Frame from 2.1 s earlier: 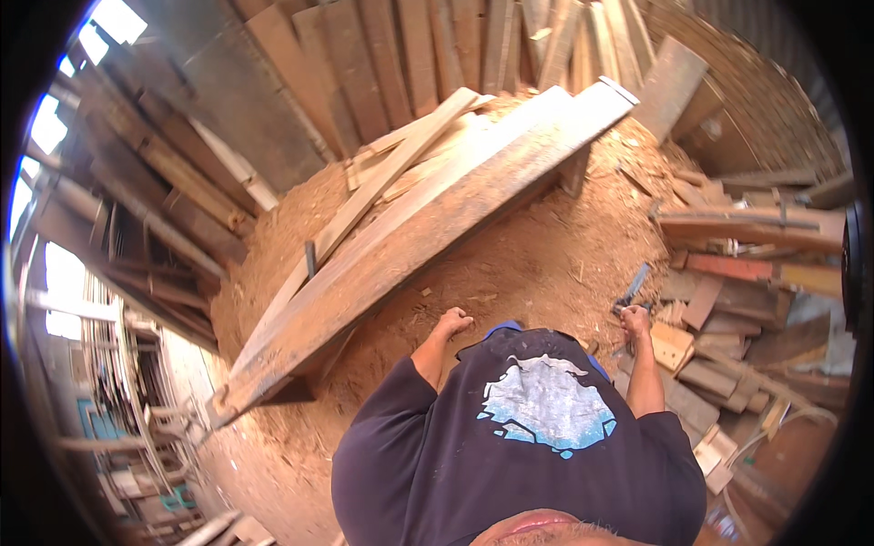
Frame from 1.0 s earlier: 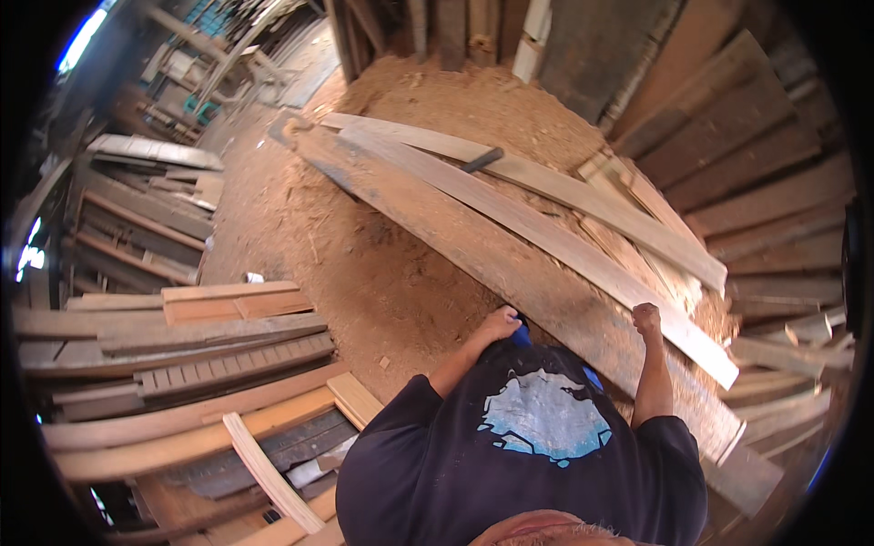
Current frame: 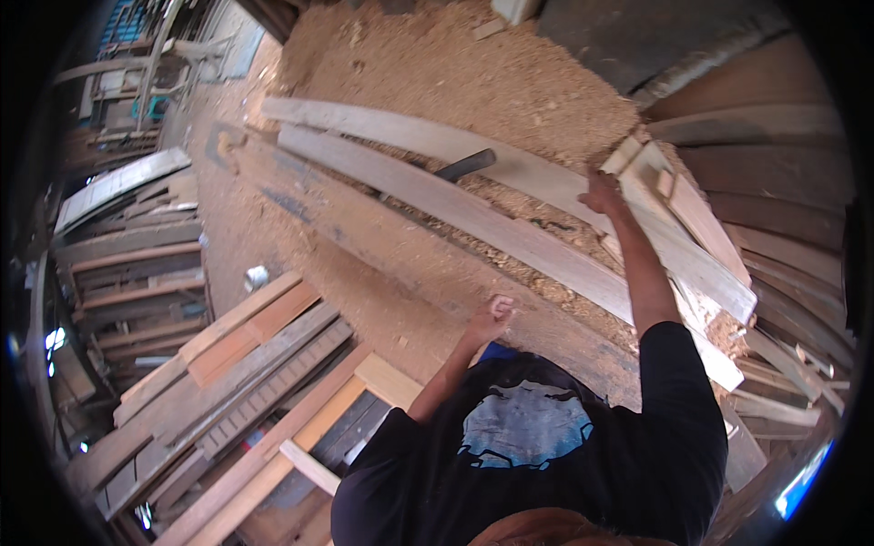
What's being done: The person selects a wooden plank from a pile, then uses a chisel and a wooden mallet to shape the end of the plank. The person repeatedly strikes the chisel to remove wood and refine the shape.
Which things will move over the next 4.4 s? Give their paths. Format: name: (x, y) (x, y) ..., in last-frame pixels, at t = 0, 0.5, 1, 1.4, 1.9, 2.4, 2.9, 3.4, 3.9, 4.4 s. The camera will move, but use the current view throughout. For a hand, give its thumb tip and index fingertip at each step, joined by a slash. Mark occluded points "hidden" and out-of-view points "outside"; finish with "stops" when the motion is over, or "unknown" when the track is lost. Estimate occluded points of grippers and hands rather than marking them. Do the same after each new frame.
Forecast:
pale grooved wooden plank: (519, 168) (510, 177) (560, 162) (531, 248) (518, 266) (503, 300) (506, 304) (509, 306) (512, 302) (500, 299)
left hand: (513, 312)/(509, 304) (518, 309)/(514, 300) (480, 192)/(498, 197) (474, 209)/(497, 197) (476, 255)/(503, 238) (471, 299)/(490, 284) (489, 286)/(463, 286) (485, 293)/(482, 293) (488, 298)/(490, 309) (514, 250)/(498, 226)
right hand: (580, 200)/(592, 168) (589, 218)/(596, 192) (665, 231)/(672, 201) (633, 353)/(641, 327) (615, 392)/(625, 363) (620, 395)/(623, 376) (608, 384)/(612, 362) (616, 380)/(625, 355) (609, 380)/(625, 351) (591, 364)/(614, 336)

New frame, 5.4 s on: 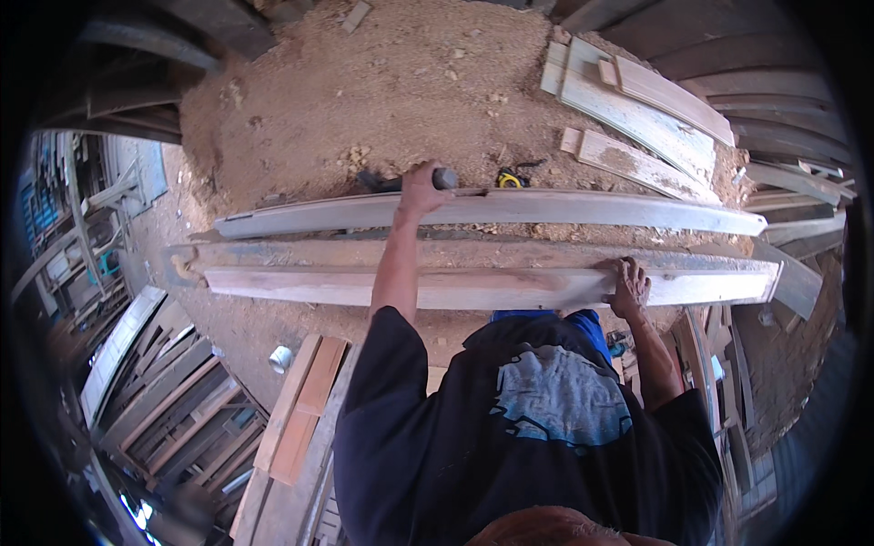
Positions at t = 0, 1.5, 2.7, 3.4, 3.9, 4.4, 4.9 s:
pale grooved wooden plank: (485, 288) (746, 302) stops
long greyish wooden plank: (498, 207) (493, 193) (753, 283) stops
black-handled hatchet used as a mallet: (417, 180) (620, 288) (610, 282) (604, 276) (654, 305) (675, 394) (654, 392)
wooden-handled chisel: hidden hidden hidden (456, 197) (518, 263) (597, 276) (697, 259)
left hand: (446, 188)/(440, 170) (392, 193)/(405, 193) (367, 204)/(360, 195) (480, 197)/(478, 178) (539, 275)/(557, 251) (606, 290)/(618, 270) (697, 278)/(704, 271)
right hand: (607, 299)/(619, 261) (615, 301)/(614, 300) (614, 305)/(620, 300) (595, 292)/(600, 290) (638, 314)/(632, 299) (667, 387)/(668, 379) (648, 388)/(641, 390)

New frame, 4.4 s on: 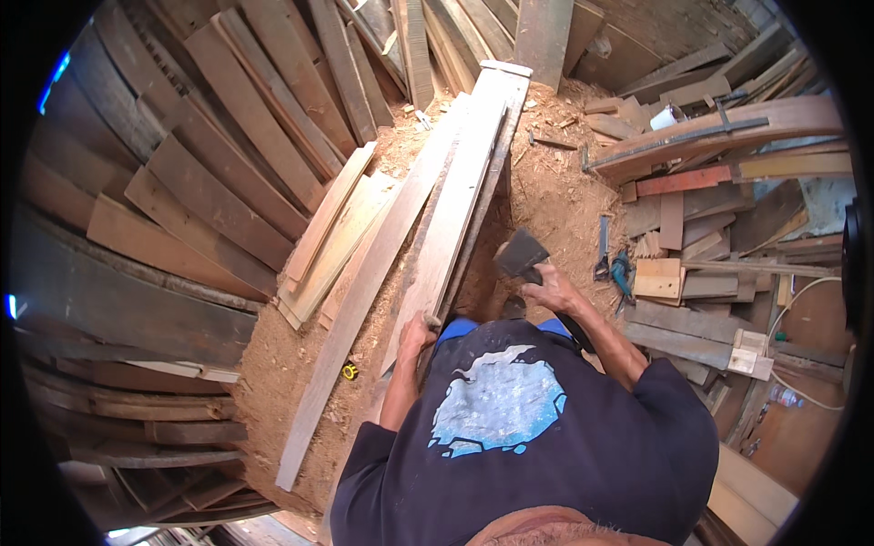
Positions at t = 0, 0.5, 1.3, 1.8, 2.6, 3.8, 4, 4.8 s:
black-handled hatchet used as a mallet: (535, 277) (585, 278) (571, 228) (587, 163) (538, 158) (524, 159) (540, 137) (523, 86)
wooden-handled chisel: (415, 339) (436, 219) (456, 121) (449, 124) (491, 109) (517, 85) (517, 83) (500, 90)
left hand: (433, 332)/(425, 313) (461, 214)/(461, 200) (487, 122)/(483, 119) (480, 136)/(481, 124) (503, 120)/(500, 109) (529, 95)/(529, 85) (529, 92)/(527, 82) (518, 97)/(522, 87)
right hand: (525, 289)/(525, 281) (574, 286)/(577, 295) (562, 234)/(564, 245) (577, 157)/(576, 166) (519, 148)/(525, 149) (503, 146)/(506, 146) (520, 128)/(524, 130) (530, 98)/(535, 96)

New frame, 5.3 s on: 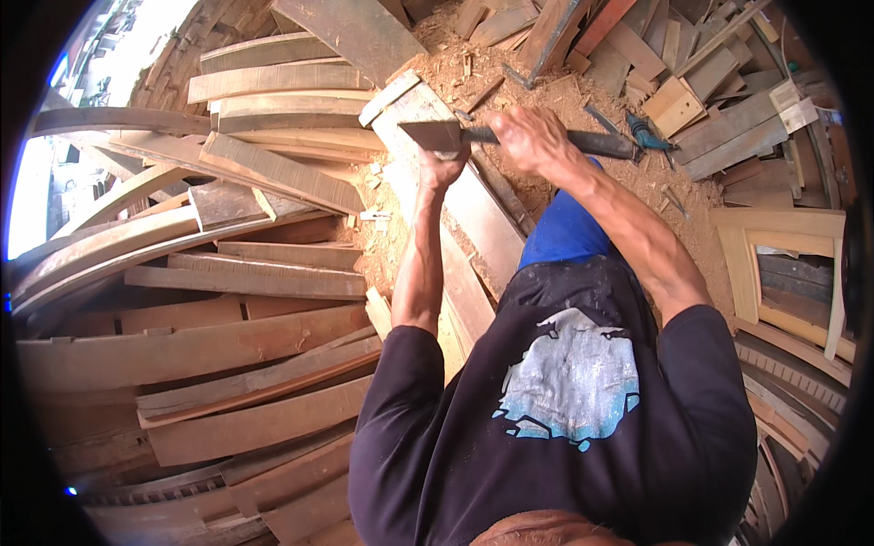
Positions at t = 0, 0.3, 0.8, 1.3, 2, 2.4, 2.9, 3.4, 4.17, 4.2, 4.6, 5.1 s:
black-handled hatchet used as a mallet: (474, 135) (497, 137) (646, 107) (489, 110) (532, 124) (665, 121) (497, 131) (511, 137) (574, 191) (574, 191) (577, 181) (504, 116)
wooden-handled chisel: (445, 152) (445, 140) (444, 120) (446, 137) (442, 107) (438, 118) (460, 146) (455, 145) (446, 111) (446, 111) (453, 110) (463, 128)
left hand: (467, 141)/(457, 128) (456, 122)/(442, 109) (470, 114)/(455, 105) (469, 129)/(456, 109) (470, 95)/(449, 81) (463, 111)/(448, 104) (484, 131)/(471, 115) (470, 127)/(459, 111) (472, 106)/(455, 95) (471, 106)/(455, 96) (481, 105)/(468, 95) (479, 111)/(472, 99)
right hand: (498, 146)/(499, 136) (493, 156)/(484, 135) (573, 103)/(582, 98) (498, 133)/(495, 114) (523, 158)/(525, 135) (600, 118)/(610, 128) (518, 146)/(518, 132) (516, 165)/(514, 140) (546, 207)/(550, 206) (546, 206)/(549, 205) (548, 195)/(551, 193) (520, 126)/(521, 121)

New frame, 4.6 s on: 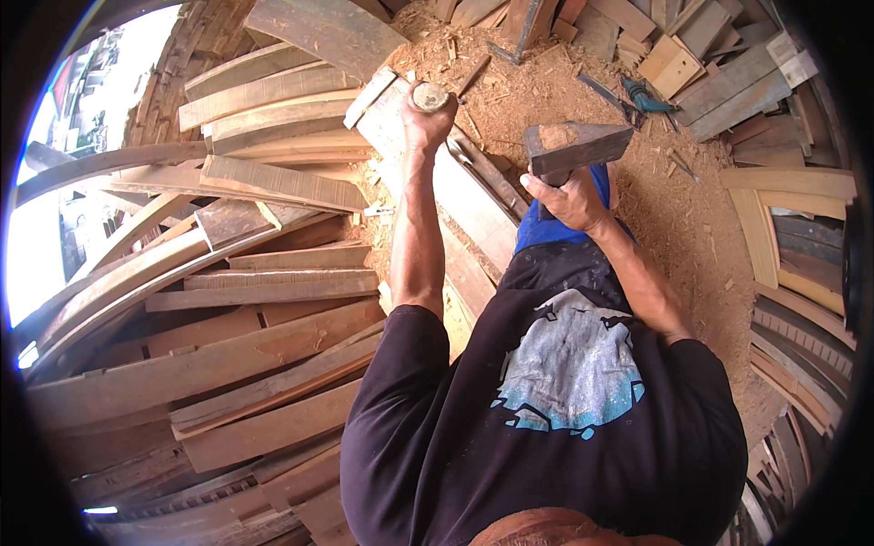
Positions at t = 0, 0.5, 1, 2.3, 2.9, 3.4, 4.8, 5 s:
black-handled hatchet used as a mallet: (559, 161) (477, 102) (473, 111) (491, 112) (504, 123) (625, 106) (535, 122) (576, 99)
wooden-handled chisel: (429, 102) (441, 119) (438, 129) (441, 126) (407, 117) (442, 116) (431, 111) (435, 107)
left hand: (456, 93)/(442, 85) (454, 100)/(446, 88) (462, 114)/(447, 96) (468, 113)/(452, 94) (436, 103)/(415, 94) (465, 106)/(449, 96) (451, 99)/(429, 87) (464, 102)/(444, 89)
right hand: (529, 179)/(532, 176) (495, 110)/(496, 104) (491, 126)/(483, 105) (502, 138)/(497, 116) (500, 154)/(501, 128) (578, 132)/(586, 130) (525, 155)/(525, 133) (551, 132)/(554, 115)

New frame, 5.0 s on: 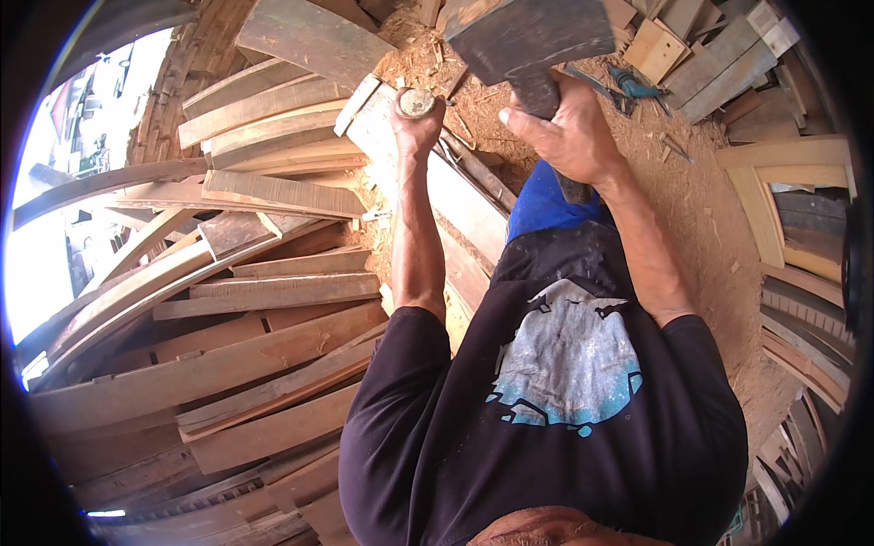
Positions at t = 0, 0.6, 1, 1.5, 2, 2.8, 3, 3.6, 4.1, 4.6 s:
black-handled hatchet used as a mallet: (533, 79) (471, 100) (547, 87) (608, 85) (506, 111) (502, 117) (507, 129) (519, 130) (538, 110) (529, 123)
wooden-handled chisel: (415, 108) (435, 125) (399, 110) (439, 124) (441, 134) (461, 134) (467, 140) (428, 124) (460, 138) (440, 140)
left hand: (442, 100)/(423, 89) (440, 110)/(436, 97) (425, 97)/(404, 91) (463, 115)/(449, 108) (458, 117)/(446, 111) (485, 125)/(472, 110) (492, 132)/(482, 114) (450, 113)/(439, 104) (487, 132)/(473, 119) (464, 129)/(449, 121)
right hand: (511, 114)/(515, 98) (485, 121)/(484, 112) (521, 120)/(529, 105) (555, 106)/(563, 101) (510, 142)/(509, 121) (511, 146)/(508, 132) (516, 153)/(511, 132) (521, 165)/(519, 135) (525, 145)/(525, 122) (526, 151)/(527, 125)

